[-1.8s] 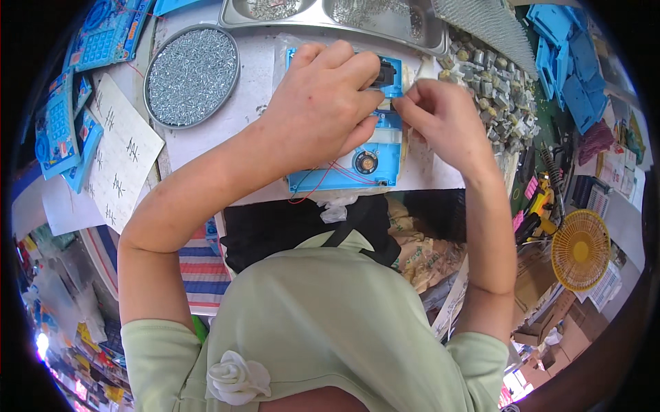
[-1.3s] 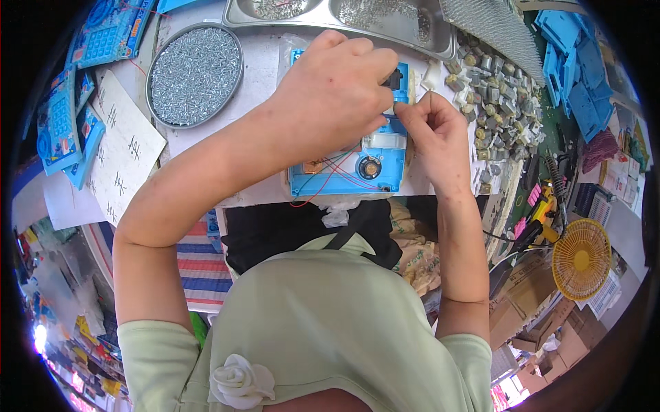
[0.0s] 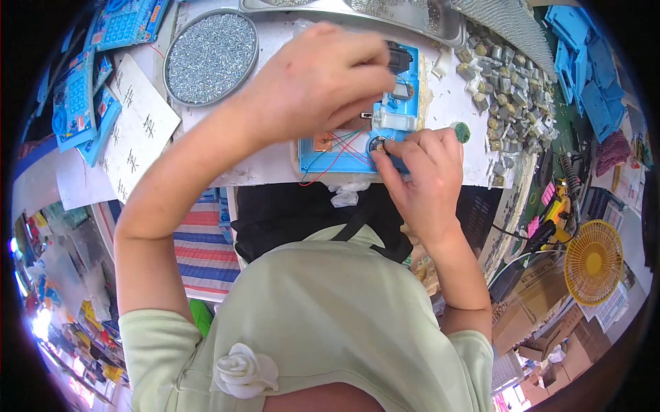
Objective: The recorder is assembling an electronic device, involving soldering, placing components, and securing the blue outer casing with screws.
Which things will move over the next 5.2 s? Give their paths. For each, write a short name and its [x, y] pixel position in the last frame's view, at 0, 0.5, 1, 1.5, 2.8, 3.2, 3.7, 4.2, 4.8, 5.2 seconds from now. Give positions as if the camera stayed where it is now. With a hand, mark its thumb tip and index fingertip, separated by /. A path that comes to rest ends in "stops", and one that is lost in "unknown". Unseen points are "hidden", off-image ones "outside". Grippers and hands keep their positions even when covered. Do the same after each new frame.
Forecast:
blue plastic back cover: hidden hidden hidden hidden [571, 147] [349, 15] [369, 91] [358, 103] stops
left hand: [369, 93]/[383, 83] [315, 193]/[309, 187] [307, 193]/[299, 185] [297, 182]/[299, 168] [303, 191]/[314, 159] [294, 5]/outside [348, 124]/[319, 49] [333, 134]/[307, 71] [234, 71]/[234, 59] [213, 53]/[207, 52]
right hand: [379, 157]/[392, 147] [327, 177]/[327, 166] [319, 183]/[320, 170] [580, 74]/[577, 73] [568, 207]/[577, 189] [454, 75]/[466, 7] [410, 141]/[431, 100] [401, 154]/[405, 107] [411, 148]/[404, 109] [240, 41]/[234, 30]

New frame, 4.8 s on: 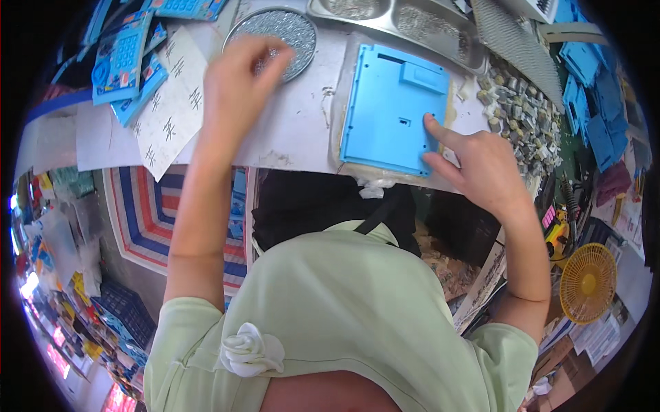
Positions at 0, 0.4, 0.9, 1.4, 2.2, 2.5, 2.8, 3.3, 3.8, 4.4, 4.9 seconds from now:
left hand: [291, 65]/[291, 54] [269, 46]/[263, 44] [350, 70]/[351, 63] [351, 74]/[361, 63] [270, 59]/[265, 50] [270, 54]/[263, 52] [259, 53]/[251, 53] [304, 66]/[295, 69] [363, 131]/[369, 125] [403, 151]/[415, 143] [400, 160]/[418, 145]
right hand: [434, 156]/[430, 122] [296, 41]/[291, 30] [376, 20]/[376, 9] [443, 71]/[441, 65] [448, 76]/[446, 71] [330, 25]/[333, 25] [277, 33]/[286, 33] [445, 89]/[448, 86] [435, 121]/[442, 117] [449, 138]/[454, 128] [445, 165]/[455, 151]

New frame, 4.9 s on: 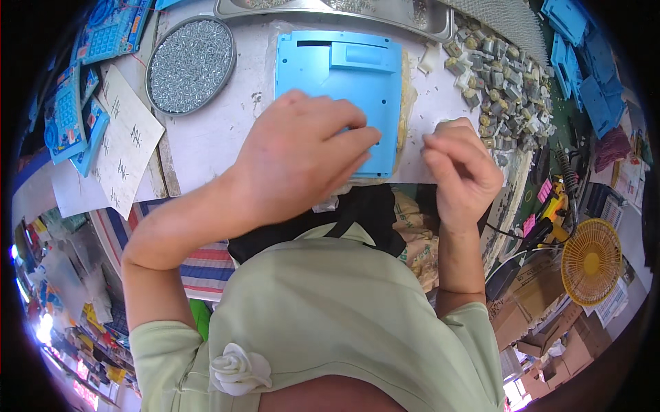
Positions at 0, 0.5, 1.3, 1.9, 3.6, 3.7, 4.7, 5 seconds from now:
grey electric screwdriver: hidden hidden [592, 134] [561, 84] [544, 169] [541, 169] [585, 160] [562, 113]
left hand: [350, 164]/[370, 144] [283, 193]/[276, 187] [325, 123]/[333, 112] [206, 64]/[200, 58] [334, 136]/[325, 135] [334, 136]/[325, 135] [335, 127]/[341, 115] [304, 123]/[305, 109]
right hand: [408, 161]/[418, 144] [337, 149]/[312, 98] unknown

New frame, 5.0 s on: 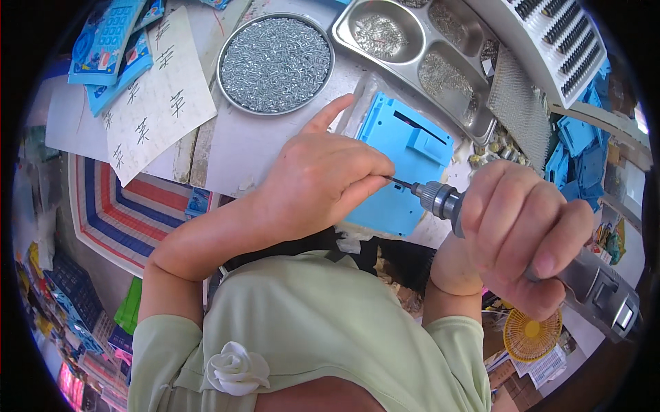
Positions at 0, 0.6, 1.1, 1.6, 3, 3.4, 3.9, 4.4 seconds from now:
grey electric screwdriver: [547, 252] [516, 105] [541, 138] [524, 207] [384, 367] [301, 400] [527, 340] [545, 265]
left hand: [372, 179]/[382, 171] [283, 71]/[278, 66] [290, 63]/[281, 67] [355, 152]/[354, 145] [337, 193]/[338, 187] [290, 176]/[328, 129] [395, 203]/[420, 190] [386, 195]/[410, 180]
right hand: [538, 327]/[541, 271] [495, 83]/[478, 76] [526, 115]/[506, 128] [535, 201]/[515, 156] [446, 320]/[423, 264] [342, 300]/[367, 273] [530, 307]/[528, 281] [530, 219]/[517, 211]

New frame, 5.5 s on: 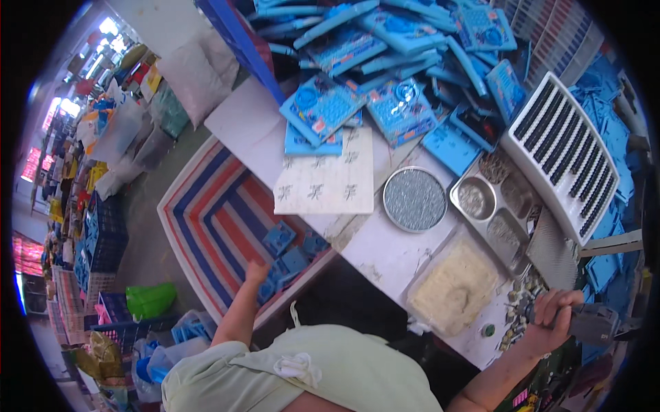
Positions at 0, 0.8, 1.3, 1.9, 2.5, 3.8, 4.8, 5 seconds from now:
grey electric screwdriver: [577, 319] [589, 302] [598, 228] [598, 228] [598, 228] hidden hidden hidden
blue toy phone body with circuit board and loose wires: hidden outside outside [466, 286] [458, 285] stops
left hand: [269, 264]/[261, 263] outside outside [426, 284]/[436, 255] [411, 301]/[431, 283] [419, 339]/[425, 337] [397, 302]/[403, 298] [381, 309]/[379, 307]
right hand: [566, 313]/[563, 300] [558, 302]/[569, 278] [468, 308]/[475, 287] [494, 283]/[494, 271] [475, 289]/[486, 289] [463, 286]/[470, 282] [414, 324]/[427, 305] [407, 315]/[418, 302]

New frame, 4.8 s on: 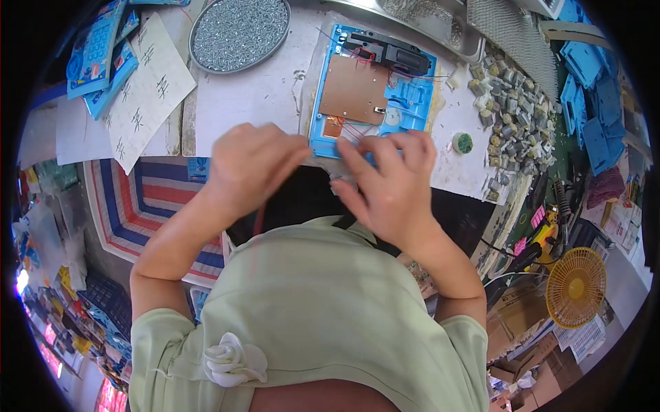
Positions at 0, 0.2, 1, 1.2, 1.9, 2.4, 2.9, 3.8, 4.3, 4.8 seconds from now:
left hand: [299, 167]/[302, 160] [295, 184]/[287, 185] [302, 215]/[300, 203] [299, 194]/[301, 170] [316, 156]/[323, 143] [358, 130]/[360, 121] [354, 132]/[357, 125] [357, 132]/[358, 121] [355, 127]/[355, 120] [357, 124]/[352, 119]
right hand: [344, 183]/[345, 149] [328, 176]/[326, 153] [321, 166]/[327, 150] [322, 164]/[327, 151] [382, 132]/[384, 121] [381, 135]/[380, 120] [391, 133]/[390, 123] [393, 130]/[392, 118] [385, 135]/[389, 129] [386, 135]/[385, 126]

